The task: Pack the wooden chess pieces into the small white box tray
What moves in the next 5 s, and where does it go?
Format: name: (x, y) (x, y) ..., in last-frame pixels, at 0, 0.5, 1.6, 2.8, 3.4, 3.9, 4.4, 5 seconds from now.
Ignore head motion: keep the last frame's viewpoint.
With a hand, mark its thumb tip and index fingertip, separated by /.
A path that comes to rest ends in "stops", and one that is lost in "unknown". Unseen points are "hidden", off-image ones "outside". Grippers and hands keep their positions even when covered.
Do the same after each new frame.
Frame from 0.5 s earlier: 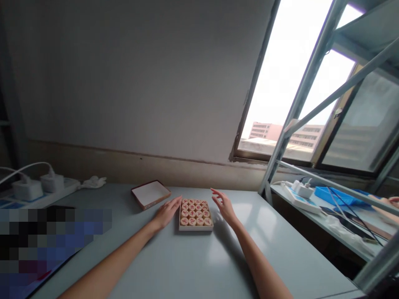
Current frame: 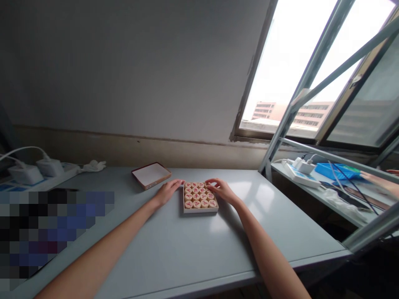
round wooden chess piece: (211, 197) (211, 197) (211, 197) (222, 192) hidden hidden hidden hidden
round wooden chess piece: (213, 203) (213, 203) (213, 203) (213, 203) (214, 200) (223, 198) hidden hidden
left hand: (182, 181)/(186, 182) (183, 183)/(186, 184) (183, 186)/(187, 184) stops
right hand: (208, 185)/(205, 183) (212, 180)/(212, 178) (213, 186)/(215, 185) (219, 190)/(224, 189) (215, 201)/(215, 196) (218, 191)/(219, 183) (227, 187)/(219, 179) (205, 188)/(200, 185)

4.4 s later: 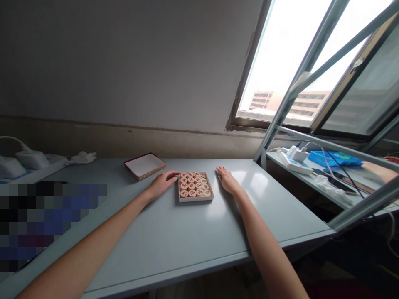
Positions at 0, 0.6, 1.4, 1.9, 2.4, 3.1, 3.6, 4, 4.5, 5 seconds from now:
round wooden chess piece: (198, 180) hidden hidden (204, 177) (219, 175) hidden hidden hidden hidden hidden
round wooden chess piece: (199, 186) (199, 186) (199, 186) (199, 186) (199, 186) (207, 180) (225, 179) (225, 179) (224, 180) hidden
right hand: (222, 176)/(215, 168) (200, 177)/(195, 175) (206, 180)/(199, 176) (200, 180)/(198, 175) (217, 178)/(214, 176) (209, 182)/(207, 177) (226, 181)/(223, 178) (227, 180)/(225, 180) (226, 179)/(224, 178) (202, 199)/(196, 191)

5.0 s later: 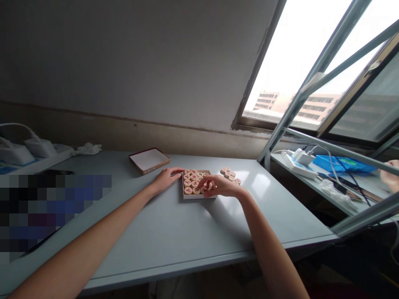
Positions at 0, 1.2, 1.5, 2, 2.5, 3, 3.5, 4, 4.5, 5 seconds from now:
round wooden chess piece: (194, 173) (194, 172) (210, 168) hidden hidden hidden hidden hidden hidden hidden
round wooden chess piece: hidden hidden hidden hidden (198, 176) (223, 174) hidden hidden hidden hidden
round wooden chess piece: hidden hidden hidden hidden hidden hidden hidden (198, 182) (202, 178) (225, 179)
right hand: (205, 196)/(200, 188) (198, 175)/(190, 172) (209, 169)/(207, 164) (213, 172)/(209, 164) (198, 180)/(193, 177) (222, 177)/(218, 177) (205, 185)/(201, 182) (201, 186)/(195, 183) (204, 183)/(200, 178) (225, 182)/(221, 180)

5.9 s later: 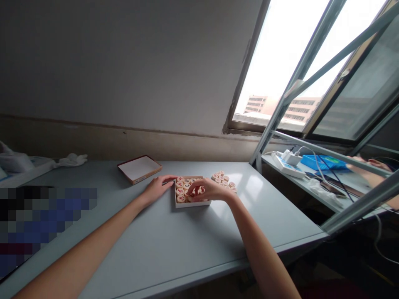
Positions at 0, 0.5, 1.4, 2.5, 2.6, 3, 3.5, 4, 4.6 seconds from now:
round wooden chess piece: (190, 196) (220, 192) hidden hidden hidden hidden hidden hidden hidden
round wooden chess piece: hidden hidden (180, 181) (180, 181) (180, 181) (180, 181) (179, 178) (199, 171) (216, 178)
right hand: (192, 202)/(187, 197) (221, 195)/(217, 189) (228, 168)/(224, 170) (213, 174)/(213, 166) (210, 175)/(211, 167) (219, 176)/(215, 173) (188, 182)/(174, 176) (200, 172)/(197, 169) (217, 177)/(212, 175)

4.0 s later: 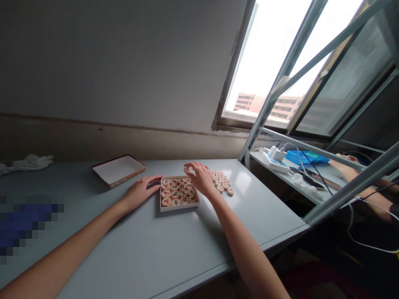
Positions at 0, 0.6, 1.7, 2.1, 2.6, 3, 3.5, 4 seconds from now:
round wooden chess piece: (186, 169) (204, 176) hidden hidden hidden hidden hidden hidden
round wooden chess piece: hidden (166, 187) (173, 182) (210, 179) hidden hidden hidden hidden
round wooden chess piece: hidden hidden hidden (166, 194) (167, 195) (167, 190) (205, 184) hidden
right hand: (187, 171)/(184, 167) (205, 175)/(200, 173) (174, 185)/(171, 182) (211, 178)/(208, 177) (174, 199)/(165, 193) (166, 195)/(160, 189) (205, 183)/(203, 183) (192, 190)/(187, 186)

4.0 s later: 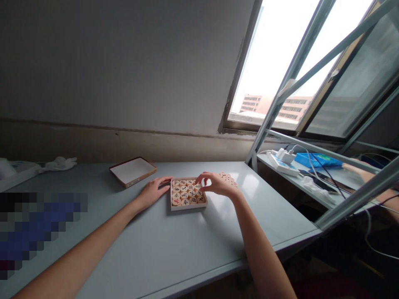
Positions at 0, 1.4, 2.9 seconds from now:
round wooden chess piece: (176, 201) (222, 189) hidden
round wooden chess piece: hidden (196, 181) (200, 174)
right hand: (201, 191)/(196, 187) (222, 192)/(218, 190) (201, 174)/(201, 172)

